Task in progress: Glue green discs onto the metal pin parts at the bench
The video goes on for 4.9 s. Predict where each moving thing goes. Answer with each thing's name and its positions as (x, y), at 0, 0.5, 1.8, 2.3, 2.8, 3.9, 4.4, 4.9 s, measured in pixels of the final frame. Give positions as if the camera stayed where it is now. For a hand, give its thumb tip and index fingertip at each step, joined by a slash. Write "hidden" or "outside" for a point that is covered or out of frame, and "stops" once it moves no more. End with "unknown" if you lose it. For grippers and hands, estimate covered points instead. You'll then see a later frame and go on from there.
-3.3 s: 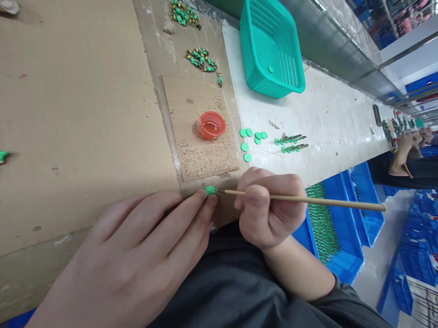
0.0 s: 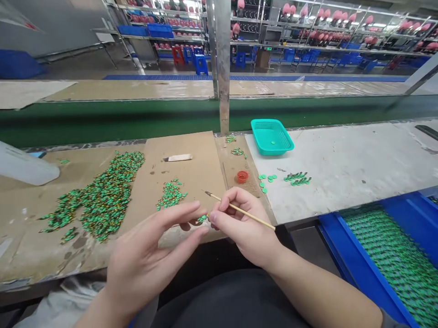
wooden glue brush: (240, 210) (265, 213) (272, 193) (278, 188) (280, 187) (263, 182) (260, 180) (250, 176)
green disc: (214, 226) (214, 226) (256, 203) (257, 208) (257, 209) hidden hidden (256, 210)
green and gold pin part: (201, 220) (222, 206) (244, 204) (243, 205) (243, 205) hidden hidden (243, 206)
left hand: (198, 228)/(198, 207) (220, 206)/(216, 207) (238, 208)/(244, 205) (240, 205)/(241, 202) (241, 204)/(241, 202) unknown
right hand: (199, 222)/(223, 213) (262, 206)/(253, 194) (265, 203)/(264, 205) (268, 206)/(264, 204) (269, 204)/(266, 204) (246, 200)/(244, 201) (243, 201)/(245, 206) (241, 197)/(243, 201)

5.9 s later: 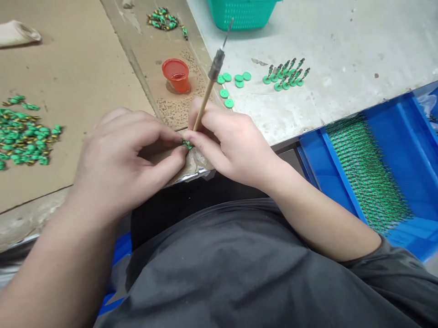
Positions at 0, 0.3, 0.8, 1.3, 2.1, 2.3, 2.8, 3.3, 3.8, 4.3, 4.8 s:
wooden glue brush: (210, 85) (193, 83) (186, 94) (261, 103) (259, 113) (275, 133) (329, 143) (330, 139) (331, 141) hidden (283, 26)
green disc: (188, 146) (187, 145) (186, 145) (185, 144) (196, 147) (221, 115) (279, 77) (279, 81) (279, 81) hidden hidden
green and gold pin part: (185, 143) (185, 142) (183, 141) (182, 139) (190, 132) (219, 102) (281, 68) (281, 70) (281, 70) hidden hidden
green disc: (246, 77) (246, 77) (246, 77) (246, 77) (246, 77) (246, 77) (246, 77) (246, 77) (245, 71) (191, 143) (191, 136)
left hand: (183, 146)/(181, 146) (183, 145)/(179, 147) (181, 146)/(182, 146) (177, 135)/(179, 140) (188, 126)/(186, 136) (220, 104)/(208, 113) (281, 63)/(269, 76) (245, 39)/(233, 53) (231, 83)/(228, 90) (186, 149)/(187, 145) (186, 158)/(192, 147)
right hand: (183, 132)/(182, 139) (176, 136)/(176, 143) (178, 133)/(179, 138) (222, 118)/(229, 128) (223, 128)/(225, 139) (248, 138)/(248, 149) (303, 144)/(300, 153) (309, 144)/(303, 149) (304, 154)/(298, 161) unknown

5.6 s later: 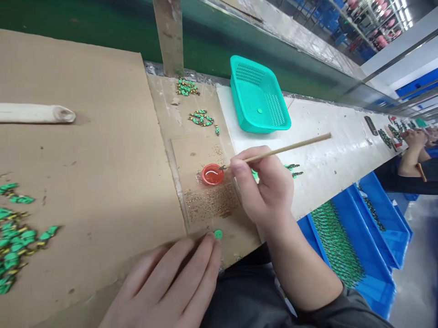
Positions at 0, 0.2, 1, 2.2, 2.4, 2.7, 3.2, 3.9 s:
wooden glue brush: (275, 152) (266, 161) (316, 194) (296, 274) (295, 272) (296, 270) (295, 266) (290, 267)
left hand: (200, 278)/(220, 256) (201, 279)/(221, 257) (201, 281)/(221, 261) (199, 283)/(224, 263) (204, 288)/(224, 263) (206, 289)/(223, 263) (208, 286)/(223, 261) (210, 287)/(221, 261)
right hand: (232, 162)/(230, 170) (222, 168)/(223, 182) (239, 190)/(239, 197) (239, 248)/(235, 254) (238, 247)/(234, 254) (239, 247)/(236, 255) (240, 244)/(237, 254) (229, 245)/(234, 253)

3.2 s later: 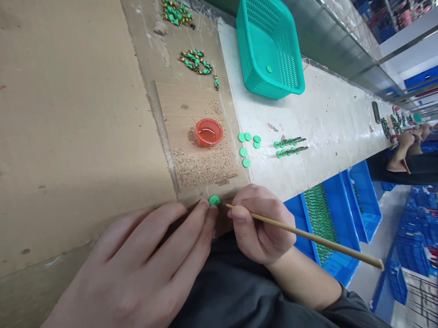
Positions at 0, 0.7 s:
right hand: (237, 210)/(232, 220) (224, 212)/(229, 219)

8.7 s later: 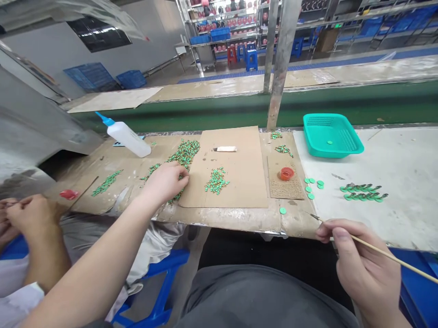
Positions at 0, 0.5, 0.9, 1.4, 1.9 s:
wooden glue brush: (373, 248) (347, 241) (308, 238) (338, 228) (332, 234)
green and gold pin part: hidden hidden (263, 222) (290, 213) (290, 221)
left hand: (193, 176)/(184, 178) (196, 177)/(190, 175) (266, 220)/(259, 214) (293, 222)/(277, 213) (294, 223)/(281, 224)
right hand: (332, 228)/(322, 227) (324, 230)/(313, 230) (276, 223)/(277, 223) (294, 212)/(304, 211) (293, 224)/(303, 224)

